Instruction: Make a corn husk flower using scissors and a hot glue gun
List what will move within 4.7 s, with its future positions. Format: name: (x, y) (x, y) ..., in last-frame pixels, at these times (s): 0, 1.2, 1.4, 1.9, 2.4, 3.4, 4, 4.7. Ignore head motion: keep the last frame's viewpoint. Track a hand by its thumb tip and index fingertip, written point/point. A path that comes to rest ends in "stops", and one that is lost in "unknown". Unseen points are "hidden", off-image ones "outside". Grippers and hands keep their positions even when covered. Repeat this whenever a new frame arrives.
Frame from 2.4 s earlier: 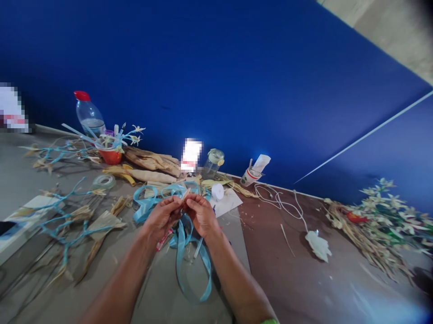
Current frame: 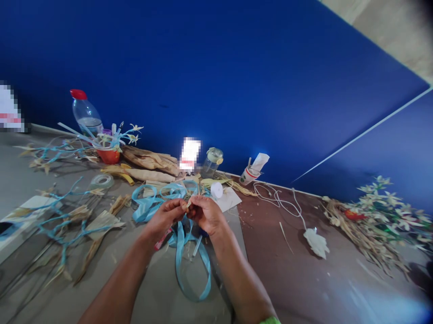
small corn husk flower on wire stem: (187, 204) (186, 203) (187, 202) (186, 203) (190, 202) (187, 195) stops
left hand: (188, 207)/(186, 212) (185, 206)/(183, 212) (185, 206)/(183, 212) (185, 205)/(185, 211) (192, 205)/(188, 205) (187, 202)/(183, 202) stops
right hand: (190, 200)/(192, 206) (189, 195)/(190, 206) (190, 195)/(190, 206) (189, 197)/(190, 204) (193, 194)/(194, 201) (193, 194)/(193, 199) (187, 200)/(187, 198) (188, 201)/(188, 198)

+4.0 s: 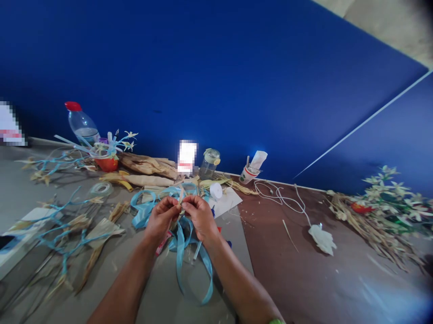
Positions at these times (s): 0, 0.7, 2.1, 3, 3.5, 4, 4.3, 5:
left hand: (182, 205)/(178, 206) (183, 205)/(178, 208) (184, 208)/(180, 209) (184, 206)/(183, 207) (178, 201)/(175, 200) (186, 206)/(183, 208) (188, 209)/(185, 211) (186, 208)/(187, 210)

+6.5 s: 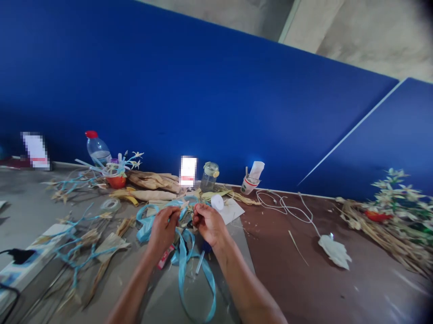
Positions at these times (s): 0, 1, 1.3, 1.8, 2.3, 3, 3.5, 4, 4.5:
small corn husk flower on wire stem: (184, 211) (191, 209) (187, 210) (186, 207) (195, 204) (196, 208) (183, 205) (180, 203) (168, 203)
left hand: (179, 212)/(181, 216) (189, 211)/(188, 214) (185, 210)/(186, 216) (184, 209)/(184, 217) (197, 207)/(193, 218) (191, 211)/(193, 212) (183, 209)/(184, 212) (179, 207)/(182, 208) (169, 211)/(169, 212)
right hand: (195, 207)/(197, 208) (199, 205)/(198, 214) (205, 213)/(202, 210) (206, 206)/(203, 207) (201, 210)/(199, 209) (200, 212)/(199, 209) (194, 217)/(195, 214) (199, 211)/(198, 215) (201, 210)/(198, 212)

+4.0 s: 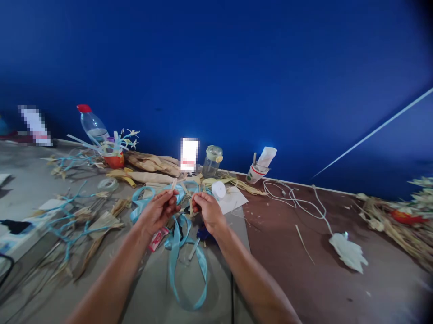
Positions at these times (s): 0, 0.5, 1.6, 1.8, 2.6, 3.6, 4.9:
small corn husk flower on wire stem: (175, 187) (161, 186) (165, 190) (164, 192) (169, 194) hidden hidden
flat corn husk piece: (194, 209) (194, 209) (190, 202) (186, 198) (175, 204) (173, 202) (173, 201)
dark blue hot glue gun: (204, 234) (204, 234) (204, 234) (204, 234) hidden (200, 236) (191, 249)
left hand: (174, 191)/(177, 193) (162, 194)/(162, 195) (166, 197)/(166, 199) (167, 198)/(167, 199) (175, 202)/(175, 202) (174, 201)/(172, 201) (175, 200)/(171, 202)
right hand: (194, 197)/(194, 200) (197, 196)/(194, 198) (194, 205)/(192, 197) (183, 198)/(186, 194) (178, 201)/(184, 203) (213, 242)/(213, 229) unknown

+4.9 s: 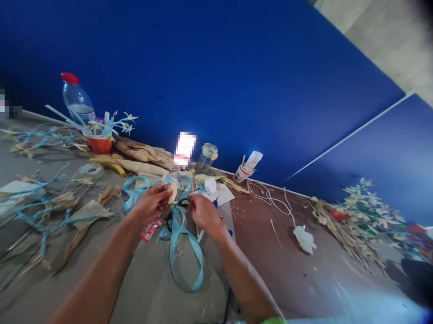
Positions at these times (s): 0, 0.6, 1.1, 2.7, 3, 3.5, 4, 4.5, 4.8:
flat corn husk piece: (173, 191) (174, 191) (174, 191) (180, 195) (175, 188) (176, 187) (178, 188) (183, 192) (187, 192)
black-handled scissors: hidden (185, 200) (195, 188) (189, 189) (182, 197) (180, 200) (182, 202) (196, 188) (197, 187)
left hand: (175, 190)/(170, 192) (175, 190)/(170, 194) (176, 190)/(173, 194) (182, 194)/(176, 194) (177, 187)/(174, 187) (176, 187)/(173, 187) (178, 187)/(175, 190) (184, 190)/(178, 194) (187, 194)/(181, 196)

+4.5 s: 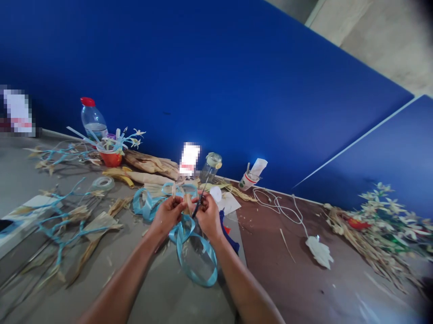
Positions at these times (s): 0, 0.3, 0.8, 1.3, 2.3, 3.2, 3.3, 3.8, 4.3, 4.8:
flat corn husk piece: (189, 203) (193, 203) (193, 204) (194, 203) (176, 190) stops
black-handled scissors: (201, 199) (202, 198) (202, 199) (202, 198) (190, 208) (182, 215) stops
left hand: (190, 202)/(184, 205) (193, 205)/(187, 207) (195, 209)/(187, 210) (194, 208)/(186, 211) (177, 194)/(172, 199) stops
right hand: (191, 205)/(198, 193) (195, 204)/(200, 193) (195, 204)/(199, 194) (196, 203)/(200, 193) (183, 215)/(185, 206) (175, 222)/(174, 215) (175, 222)/(175, 215) (174, 222)/(175, 216) (174, 222)/(173, 217) (178, 221)/(174, 214)

